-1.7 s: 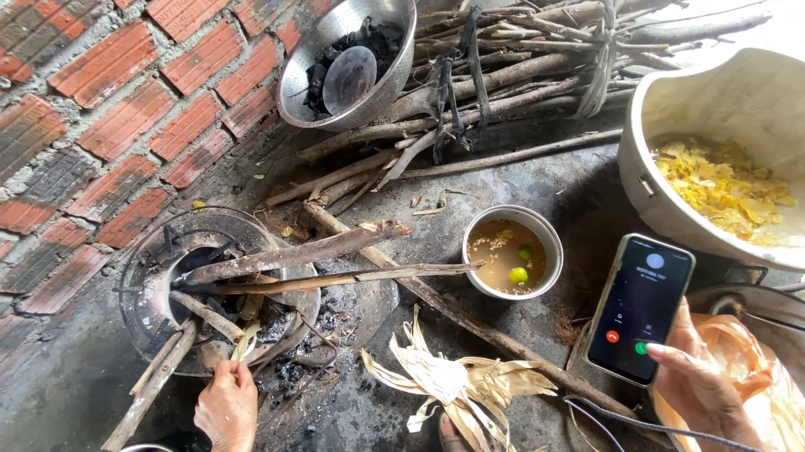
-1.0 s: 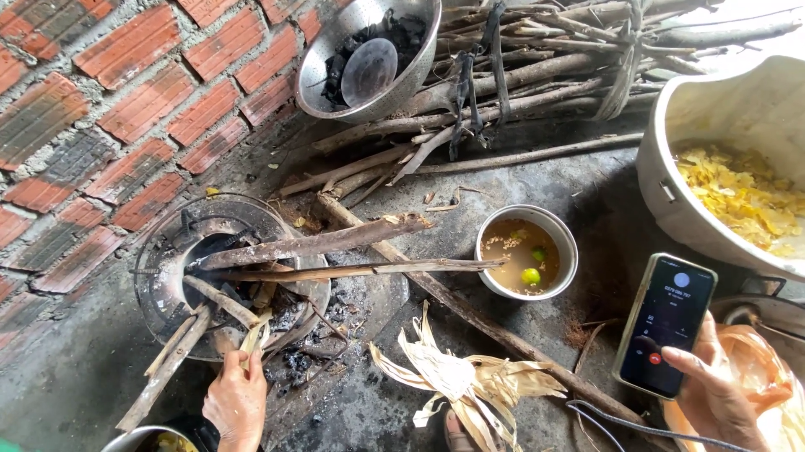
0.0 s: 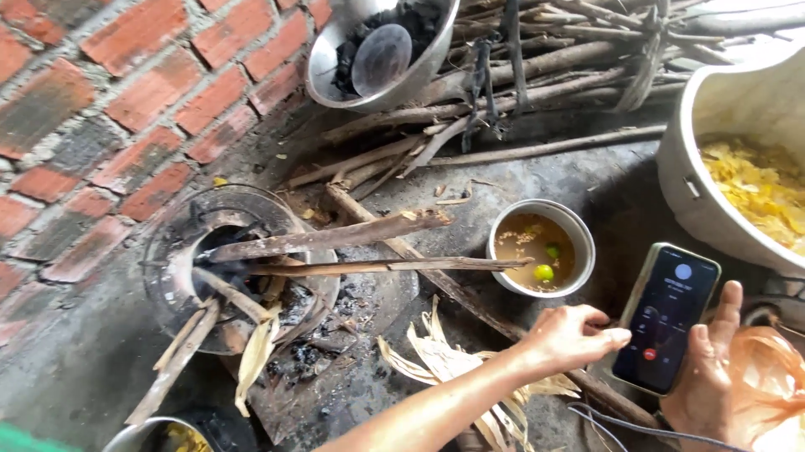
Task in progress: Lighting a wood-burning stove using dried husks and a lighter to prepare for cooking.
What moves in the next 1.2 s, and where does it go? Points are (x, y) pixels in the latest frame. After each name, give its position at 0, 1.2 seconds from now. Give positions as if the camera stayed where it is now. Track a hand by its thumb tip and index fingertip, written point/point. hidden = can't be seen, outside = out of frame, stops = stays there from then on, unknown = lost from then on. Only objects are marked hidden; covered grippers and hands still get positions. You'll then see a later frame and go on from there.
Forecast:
black smartphone: (665, 319) (688, 344)
left hand: (623, 335)/(605, 320) (648, 368)/(634, 351)
right hand: (700, 326)/(733, 286) (732, 359)/(764, 313)

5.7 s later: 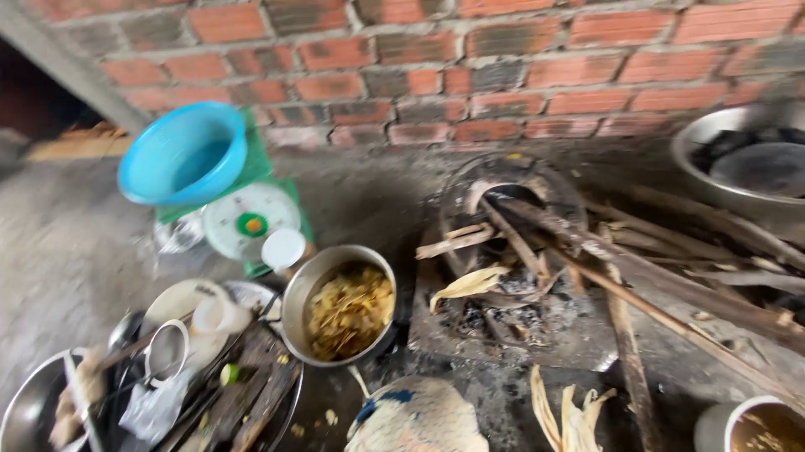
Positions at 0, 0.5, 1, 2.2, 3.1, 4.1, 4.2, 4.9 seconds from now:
dried corn husk: (468, 285) (468, 285) (468, 291) (557, 301) (556, 306) (566, 315) (566, 317) (555, 331)
red lighter: hidden hidden (356, 356) (484, 286) (484, 298) (486, 305) stops

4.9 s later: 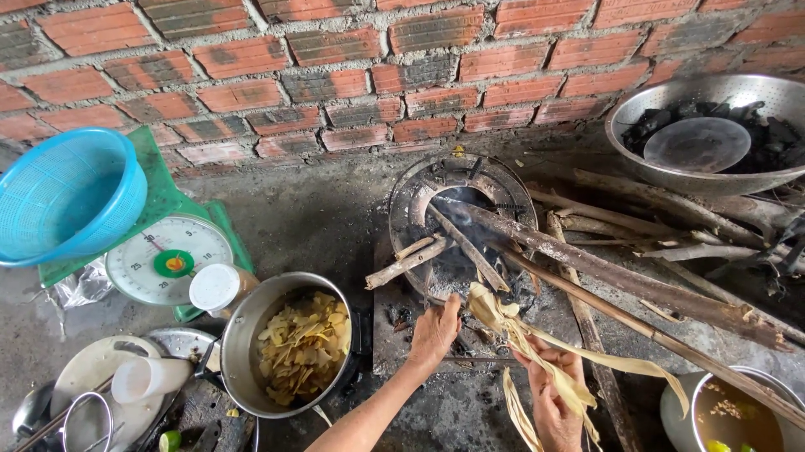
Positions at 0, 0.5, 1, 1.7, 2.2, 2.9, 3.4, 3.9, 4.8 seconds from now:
dried corn husk: (526, 342) (529, 345) (534, 366) (538, 375) (536, 376) (534, 374) (533, 373) (523, 374) (522, 382)
red lighter: (458, 321) (464, 332) (470, 343) hidden hidden hidden hidden hidden (433, 363)
left hand: (455, 294)/(457, 336) (452, 299)/(452, 339) (464, 323)/(475, 356) (468, 323)/(461, 358) (464, 323)/(463, 358) (465, 322)/(460, 350) (466, 325)/(460, 353) (445, 320)/(445, 363) (433, 341)/(442, 390)
right hand: (534, 362)/(543, 359) (566, 374)/(534, 348) (545, 397)/(555, 398) (550, 407)/(560, 402) (547, 407)/(558, 402) (546, 406)/(556, 402) (545, 402)/(557, 403) (539, 412)/(544, 408) (532, 418)/(527, 396)

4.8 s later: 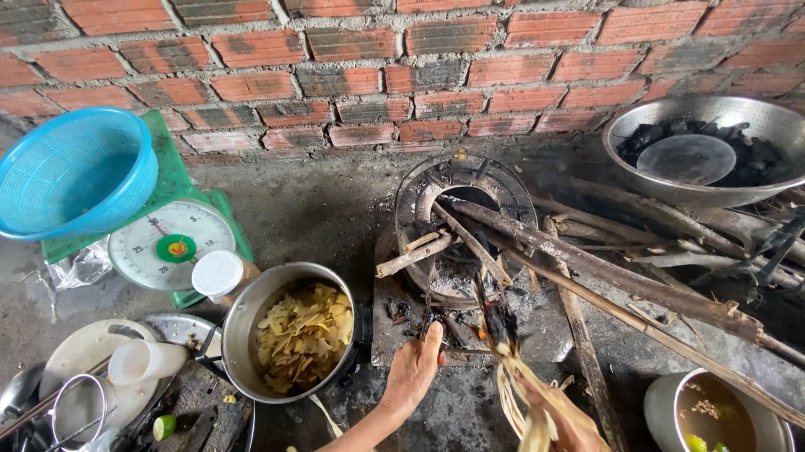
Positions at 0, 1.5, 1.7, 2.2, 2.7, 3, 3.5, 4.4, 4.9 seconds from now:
dried corn husk: (518, 370) (485, 325) (476, 325) (478, 314) stops
red lighter: (436, 349) (459, 309) (455, 305) (459, 284) (462, 280) (460, 280) (454, 306) (431, 311) (367, 291)
left hand: (437, 328)/(444, 375) (480, 313)/(477, 314) (475, 307)/(476, 307) (474, 295)/(468, 290) (472, 295)/(465, 290) (477, 291)/(462, 288) (478, 305)/(476, 314) (458, 306)/(446, 306) (388, 271)/(389, 274)
right hand: (527, 404)/(522, 384) (490, 335)/(483, 308) (506, 333)/(500, 312) (486, 318)/(490, 312) (478, 305)/(486, 301) (481, 304)/(490, 296) (483, 299)/(491, 293) (477, 300)/(487, 296) (476, 300)/(486, 297)

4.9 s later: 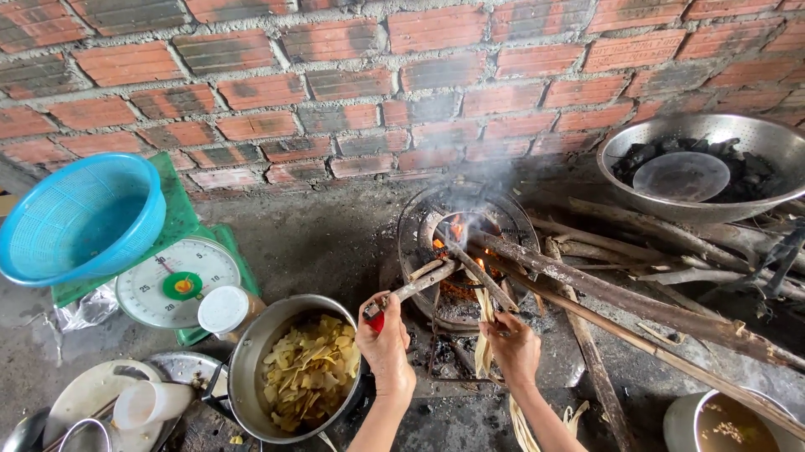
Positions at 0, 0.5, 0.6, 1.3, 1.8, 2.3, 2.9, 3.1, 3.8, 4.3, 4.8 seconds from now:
red lighter: (375, 319) (383, 324) (384, 323) (387, 282) stops
left hand: (394, 298)/(396, 301) (405, 304)/(404, 304) (405, 304)/(404, 302) (414, 280)/(408, 290) (414, 277)/(411, 277) (413, 278)/(411, 280) (414, 277)/(411, 281) stops

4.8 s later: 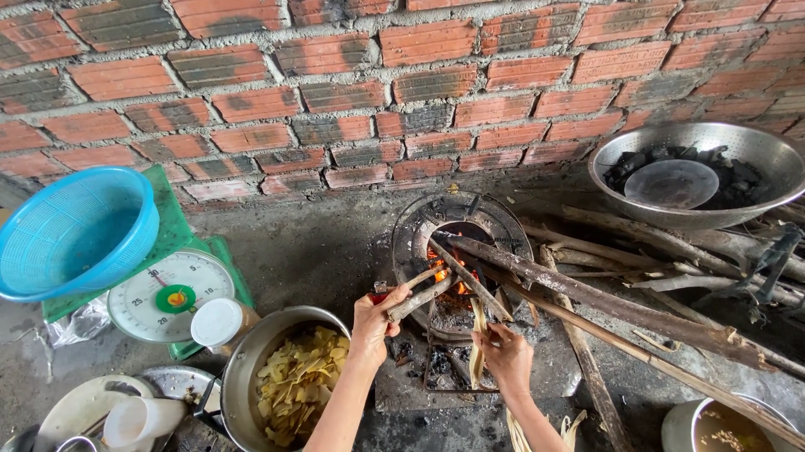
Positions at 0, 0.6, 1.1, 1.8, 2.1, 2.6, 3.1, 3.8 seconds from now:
dried corn husk: (478, 344) (477, 342) (479, 338) (472, 322) (469, 318) (464, 315) (451, 310) (441, 311)
red lighter: (379, 296) (380, 298) (375, 332) (467, 358) (461, 349) (456, 344) (451, 340) (431, 342)
left hand: (406, 289)/(411, 293) (406, 292)/(412, 293) (405, 325)/(404, 328) (455, 363)/(456, 354) (449, 357)/(457, 350) (448, 348)/(452, 344) (446, 339)/(446, 335) (430, 346)/(423, 337)
right hand: (475, 333)/(492, 326) (474, 331)/(491, 324) (477, 331)/(490, 323) (481, 330)/(489, 321) (469, 323)/(480, 321) (474, 324)/(476, 319) (467, 327)/(465, 305) (462, 318)/(459, 302)

